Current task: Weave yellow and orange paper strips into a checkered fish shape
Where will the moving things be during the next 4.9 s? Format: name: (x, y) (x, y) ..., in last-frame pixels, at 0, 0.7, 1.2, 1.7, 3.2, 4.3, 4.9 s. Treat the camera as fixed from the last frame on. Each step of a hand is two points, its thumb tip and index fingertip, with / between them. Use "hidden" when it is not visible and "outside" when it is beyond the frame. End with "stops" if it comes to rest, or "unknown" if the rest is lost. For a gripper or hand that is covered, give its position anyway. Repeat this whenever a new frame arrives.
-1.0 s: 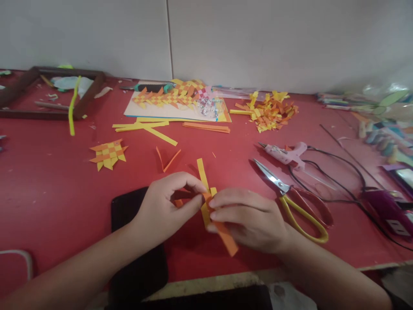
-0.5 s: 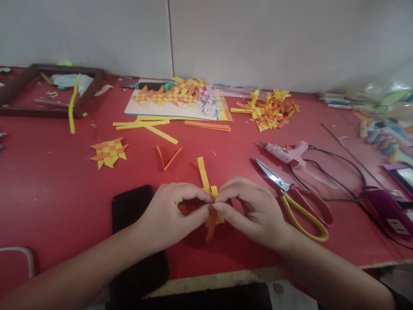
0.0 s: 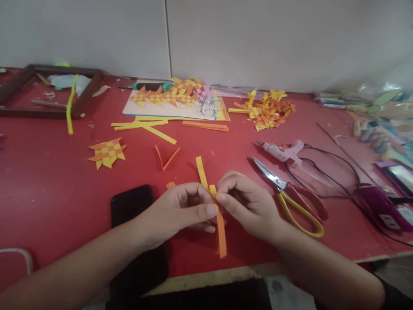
folded orange paper strip: (220, 226) (206, 208) (195, 192) (196, 194) (195, 194) (191, 185) (190, 185)
pink hot glue gun: (285, 153) (285, 153) (282, 155) hidden (255, 191) (257, 159) (257, 159)
left hand: (222, 209)/(209, 210) (210, 190)/(197, 191) (200, 176)/(193, 179) (199, 178)/(194, 177) (200, 176)/(197, 175) (188, 172)/(190, 169) (188, 171)/(188, 169)
right hand: (217, 194)/(220, 201) (274, 155)/(268, 153) (295, 148)/(281, 147) unknown

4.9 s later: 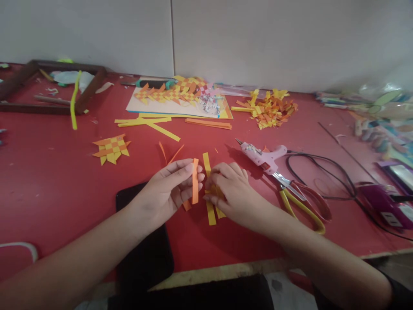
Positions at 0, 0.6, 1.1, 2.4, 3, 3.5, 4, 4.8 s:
folded orange paper strip: (195, 181) (197, 187) (201, 194) (207, 204) (209, 207) (209, 201) (209, 199) (209, 204)
folded yellow paper strip: (210, 209) (234, 189) (221, 184) (231, 183) (233, 183) (233, 185) stops
left hand: (192, 167)/(193, 165) (198, 174)/(198, 169) (208, 178)/(205, 176) (213, 186)/(210, 183) (214, 187)/(210, 186) (214, 190)/(214, 187) (212, 190)/(213, 188) (211, 191)/(212, 195)
right hand: (208, 194)/(208, 191) (226, 174)/(230, 172) (219, 182)/(215, 175) (215, 186)/(224, 171) (216, 185)/(224, 172) (215, 188)/(223, 173) stops

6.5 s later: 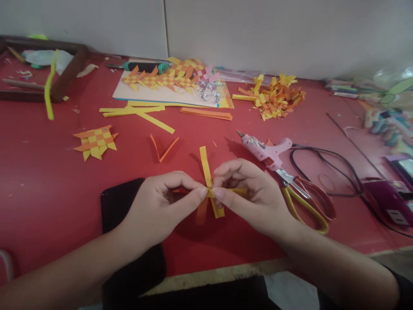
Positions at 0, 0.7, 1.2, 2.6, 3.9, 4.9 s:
folded orange paper strip: (202, 210) (201, 206) (199, 213) (213, 189) (235, 253) (224, 175)
folded yellow paper strip: (231, 191) (231, 187) (217, 188) (225, 189) (224, 211) (208, 198)
left hand: (204, 190)/(204, 199) (208, 191)/(208, 194) (210, 194)/(207, 200) (211, 193)/(209, 194) (220, 216)/(221, 204) (206, 184)/(200, 171)
right hand: (213, 191)/(217, 178) (214, 185)/(224, 182) (209, 190)/(212, 195) (218, 178)/(223, 188) (216, 204)/(216, 205) (221, 176)/(220, 182)

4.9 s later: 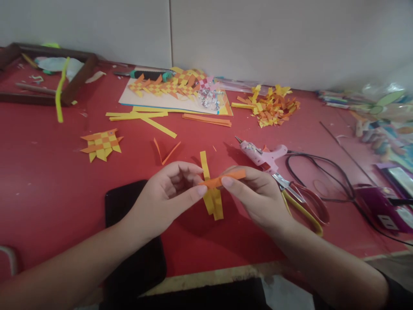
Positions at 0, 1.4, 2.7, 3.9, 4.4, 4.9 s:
folded orange paper strip: (223, 178) (217, 170) (231, 201) (218, 195) (216, 193) (224, 192)
folded yellow paper strip: (208, 200) (198, 197) (205, 214) (200, 212) (197, 211) (197, 211)
long yellow paper strip: (206, 171) (242, 153) (222, 177) (218, 187) (216, 186) (215, 195)
left hand: (207, 186)/(201, 174) (201, 178)/(199, 167) (215, 204)/(215, 184) (211, 198)/(210, 185) (211, 194)/(208, 185) (210, 191)/(207, 183)
right hand: (220, 179)/(220, 184) (229, 162)/(233, 169) (213, 184)/(221, 185) (215, 190)/(226, 191) (218, 192)/(217, 188) (217, 193)/(213, 195)

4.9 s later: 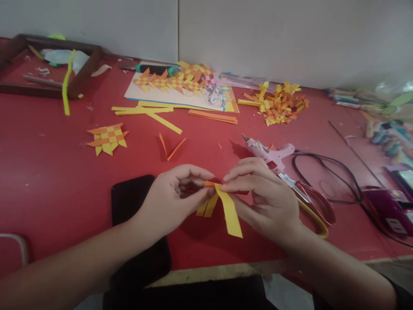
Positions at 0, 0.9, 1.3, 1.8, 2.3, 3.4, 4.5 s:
folded orange paper strip: (231, 189) (232, 191) (217, 185) (223, 177) (216, 188) (216, 192) (216, 193)
folded yellow paper strip: (203, 207) (202, 209) (201, 207) (208, 190) (209, 208) (210, 213) (204, 222)
long yellow paper strip: (221, 192) (214, 200) (213, 202) (220, 190) (217, 203) (218, 215) (214, 216)
left hand: (216, 188)/(212, 180) (216, 189)/(215, 180) (214, 184)/(217, 179) (225, 202)/(228, 185) (222, 194)/(222, 197) (219, 205)/(216, 201) (219, 198)/(218, 208)
right hand: (224, 190)/(220, 192) (221, 190)/(220, 188) (221, 185)/(226, 191) (229, 178)/(234, 186) (221, 190)/(229, 198) (222, 190)/(230, 199) (220, 193)/(226, 199)

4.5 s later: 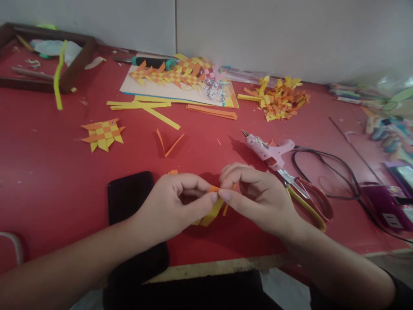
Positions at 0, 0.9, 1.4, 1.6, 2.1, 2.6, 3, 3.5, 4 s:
folded orange paper strip: (215, 189) (225, 173) (211, 179) (212, 180) (218, 182) (212, 176) (218, 175) hidden hidden
folded yellow paper strip: (202, 219) (212, 187) (199, 202) (198, 201) (199, 201) (203, 197) stops
long yellow paper strip: (213, 213) (222, 190) (205, 199) (207, 200) (208, 197) stops
folded yellow paper strip: (226, 209) (226, 209) (226, 209) (226, 209) (222, 201) (235, 204) stops
left hand: (218, 195)/(217, 205) (224, 199)/(226, 199) (201, 182)/(200, 185) (197, 180)/(195, 185) (197, 191)/(197, 189) (200, 191)/(197, 190) (203, 197)/(196, 192) (204, 199)/(200, 189) (200, 199)/(202, 189)
right hand: (219, 189)/(224, 196) (228, 174)/(233, 182) (211, 178)/(212, 179) (208, 176)/(209, 174) (223, 194)/(230, 200) (219, 187)/(211, 181) (215, 194)/(204, 188) (212, 195)/(205, 184) (213, 194)/(206, 185)

